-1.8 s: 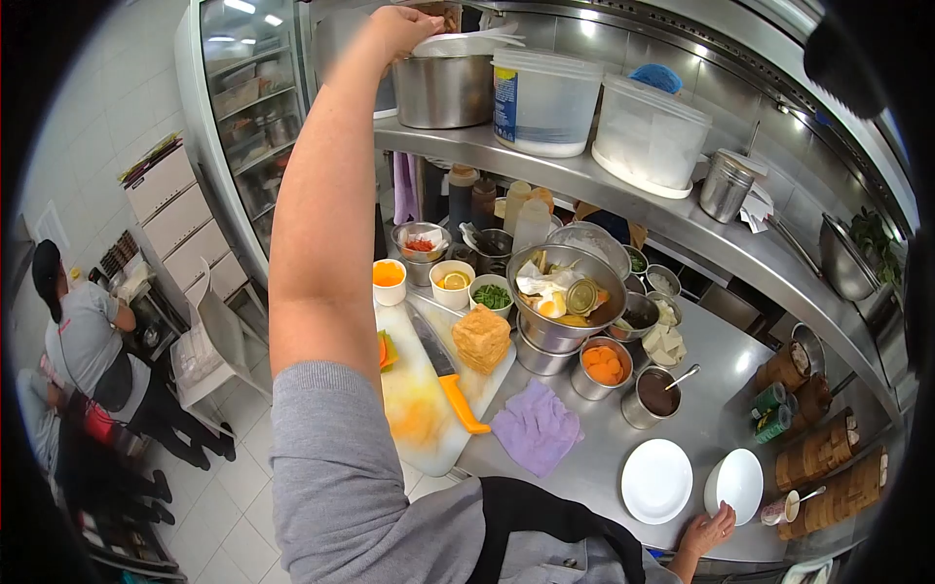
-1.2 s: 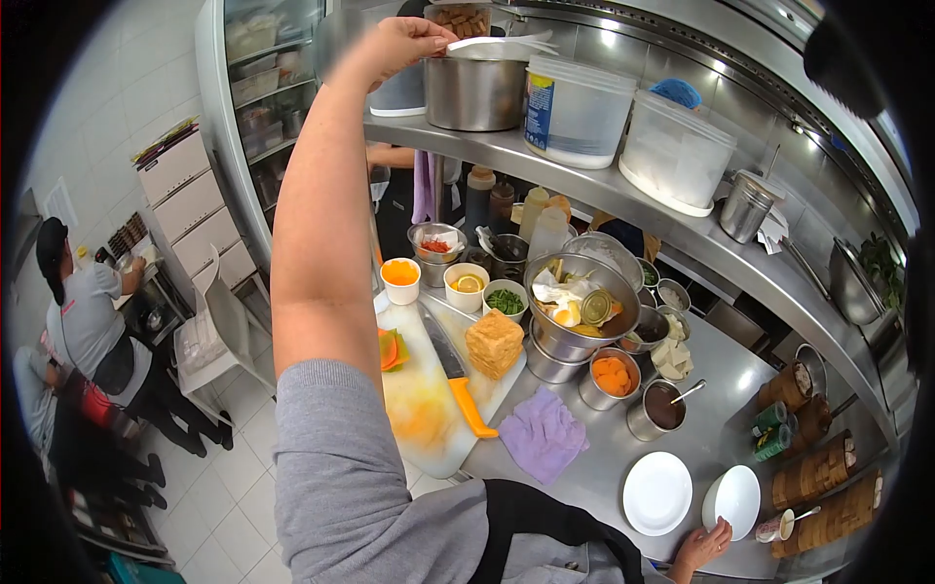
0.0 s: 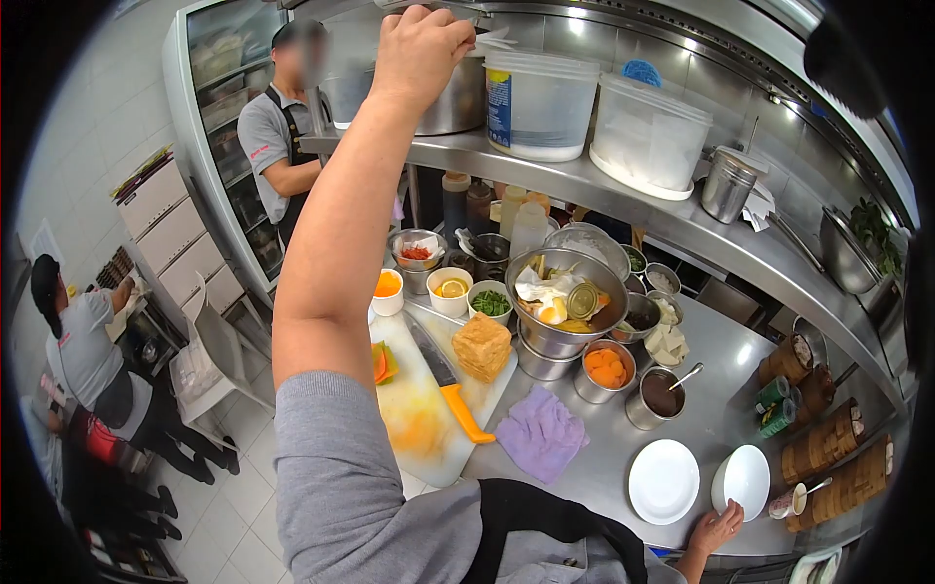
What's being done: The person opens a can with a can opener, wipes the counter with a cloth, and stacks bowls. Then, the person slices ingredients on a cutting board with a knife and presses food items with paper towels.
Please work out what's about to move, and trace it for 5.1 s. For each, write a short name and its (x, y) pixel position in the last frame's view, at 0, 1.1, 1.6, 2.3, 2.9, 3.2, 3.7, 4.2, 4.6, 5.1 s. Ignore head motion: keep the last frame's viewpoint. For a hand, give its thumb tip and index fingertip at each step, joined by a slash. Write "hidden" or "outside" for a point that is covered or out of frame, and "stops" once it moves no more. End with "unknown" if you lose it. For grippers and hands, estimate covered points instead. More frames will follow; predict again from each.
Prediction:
left hand: (471, 46)/(466, 37) (476, 26)/(473, 26) (463, 46)/(468, 32) (484, 40)/(492, 34) (483, 42)/(490, 37) (481, 43)/(481, 36) (477, 38)/(484, 24) (478, 37)/(489, 30) stops

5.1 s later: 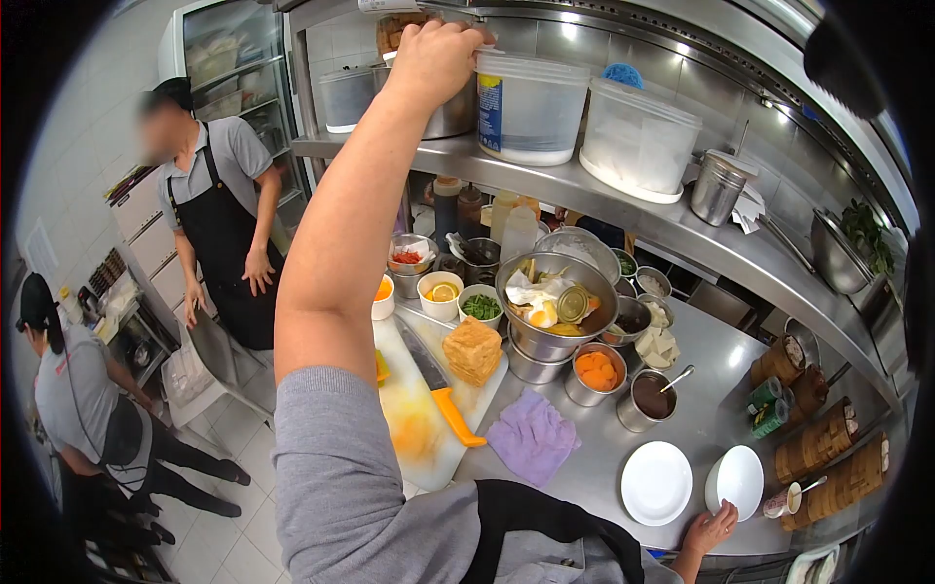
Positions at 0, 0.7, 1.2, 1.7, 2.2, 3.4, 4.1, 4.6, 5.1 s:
white bowl: (735, 482) (735, 482) (735, 482) (735, 482) (735, 482) (675, 477) (698, 438) (735, 369) (736, 368)
white plate: (656, 483) (656, 483) (656, 483) (656, 483) (656, 483) (656, 483) (673, 467) (721, 388) (735, 392)
purple cloth: (532, 437) (532, 437) (532, 437) (532, 437) (532, 437) (532, 437) (532, 437) (552, 441) (687, 456)
white paper sheet: (489, 44) (489, 34) (485, 38) (492, 21) (708, 400) hidden hidden hidden hidden
left hand: (471, 47)/(484, 37) (487, 10)/(478, 8) (472, 23)/(464, 17) outside (717, 371)/(734, 345) (595, 495)/(609, 491) (557, 493)/(576, 481) (567, 460)/(560, 445) (677, 481)/(685, 461)
right hand: (711, 514)/(727, 498) (712, 513)/(727, 498) (709, 514)/(727, 497) (707, 515)/(726, 497) (709, 511)/(727, 496) (670, 521)/(675, 515) (684, 483)/(697, 463) (724, 407)/(734, 386) (709, 440)/(687, 441)

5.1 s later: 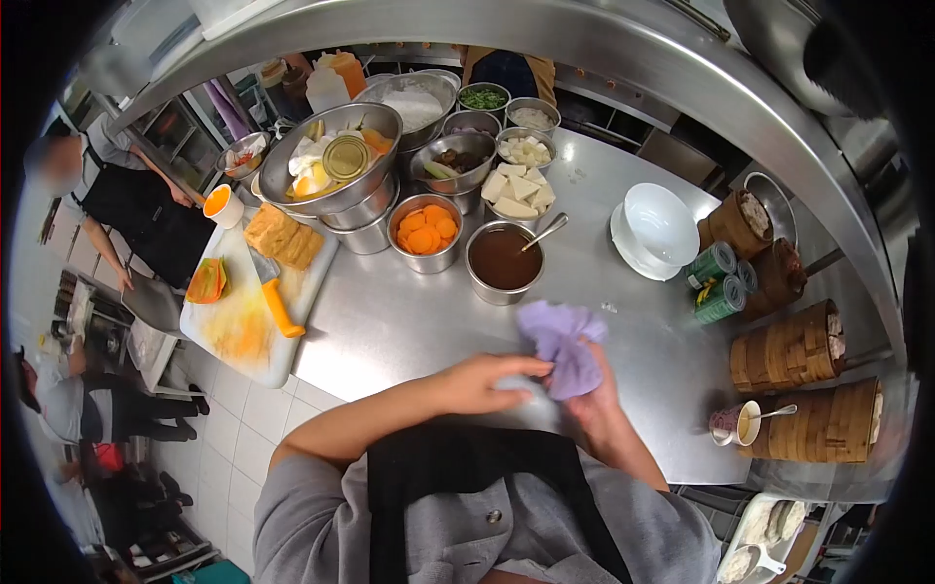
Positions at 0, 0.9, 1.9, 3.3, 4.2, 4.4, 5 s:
white bowl: (660, 225) (660, 225) (660, 225) (660, 220) (611, 174) stops
white plate: (634, 253) (634, 253) (634, 253) (627, 239) (569, 200) stops
purple cloth: (562, 346) (585, 158) (574, 316) (359, 301) stops
left hand: (519, 389)/(538, 359) (359, 351)/(346, 326) (352, 353)/(331, 324) (348, 349)/(332, 320) (344, 349)/(326, 321) (340, 350)/(325, 322) (341, 351)/(333, 327)
right hand: (595, 327)/(565, 324) (561, 145)/(577, 126) (546, 320)/(557, 292) (651, 238)/(691, 249) (531, 125)/(525, 123) (518, 126)/(518, 123) (506, 153)/(507, 146)

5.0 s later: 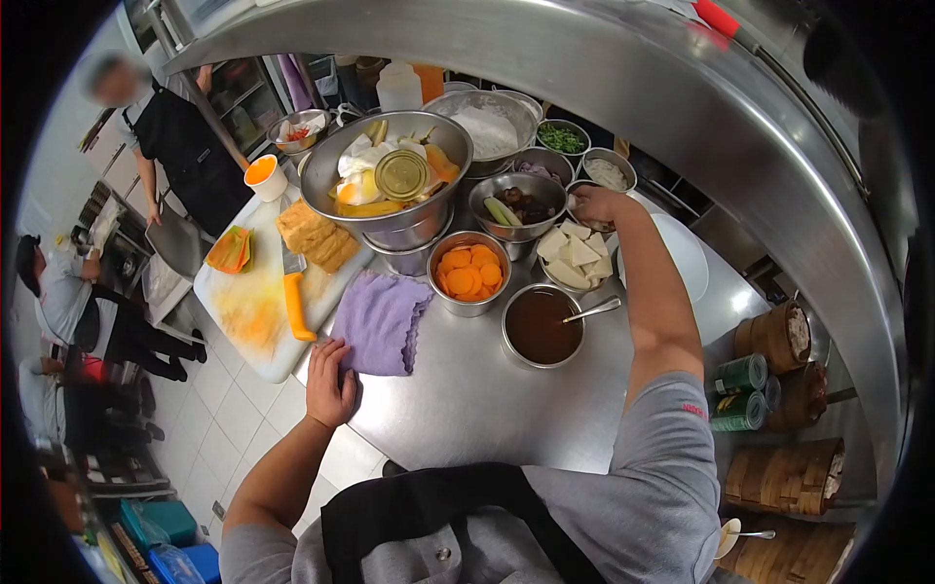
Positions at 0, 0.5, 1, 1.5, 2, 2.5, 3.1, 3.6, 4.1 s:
handful of pale garlic pieces: hidden hidden (594, 221) (598, 209) (636, 211) (671, 282) hidden hidden hidden
right hand: (573, 207)/(576, 198) (573, 214)/(570, 199) (574, 212)/(571, 204) (579, 192)/(581, 189) (622, 185)/(623, 180) (681, 232)/(681, 226) (573, 241)/(570, 225) (349, 311)/(363, 293) (349, 325)/(362, 289)

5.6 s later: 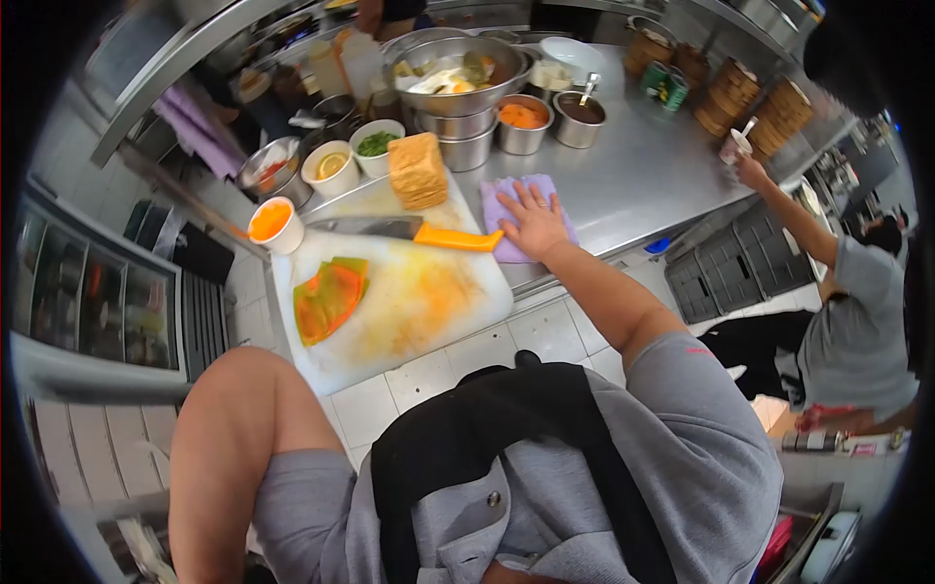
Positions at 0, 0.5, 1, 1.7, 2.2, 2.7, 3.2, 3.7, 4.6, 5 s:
knife with orange handle: (415, 231) (415, 231) (415, 231) (419, 240) (443, 257) (444, 257) (443, 279) (405, 280) (389, 260) (393, 257)
green and orange pepper slices: (330, 298) (330, 298) (330, 298) (352, 296) (370, 296) (366, 296) (362, 299) (346, 308) (335, 313) (317, 318)
right hand: (505, 221)/(504, 192) (502, 220)/(501, 189) (475, 198)/(478, 190) (444, 259)/(428, 233) (457, 269)/(452, 247) (457, 269)/(448, 243) (460, 290)/(447, 258) (440, 282)/(423, 251) (438, 270)/(414, 244) (454, 271)/(435, 247)

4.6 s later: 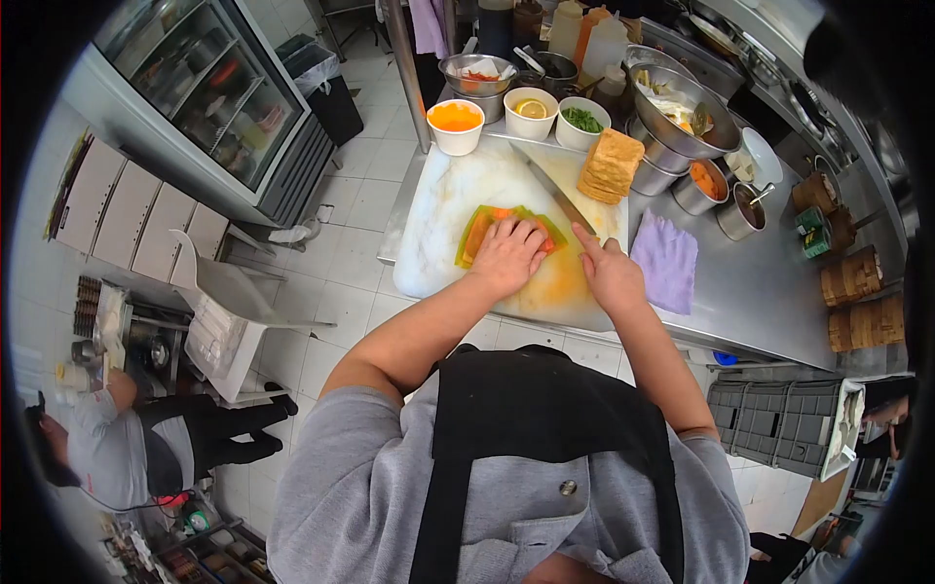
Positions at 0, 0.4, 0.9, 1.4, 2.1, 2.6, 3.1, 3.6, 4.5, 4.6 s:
small shallow steel bowl: (478, 72) (478, 72) (481, 58) (549, 180) (582, 222) (593, 236) (581, 232) (581, 219) (490, 186) (444, 197)
paper towel with red pepper strips: (478, 73) (478, 73) (483, 61) (546, 178) (560, 213) (607, 223) (655, 201) (657, 194) (651, 203) (651, 203)
left hand: (542, 253)/(543, 231) (513, 99)/(503, 110) (464, 66)/(457, 66) (509, 173)/(500, 180) (544, 214)/(530, 221) (563, 226)/(545, 233) (538, 229)/(531, 236) (534, 216)/(532, 229) (464, 226)/(443, 173) (422, 234)/(404, 187)
right hand: (585, 257)/(579, 223) (592, 267)/(590, 237) (607, 285)/(605, 262) (595, 193)/(599, 161) (548, 235)/(570, 209) (616, 236)/(613, 215) (659, 200)/(658, 185) (641, 211)/(640, 199) (720, 10)/outside unknown

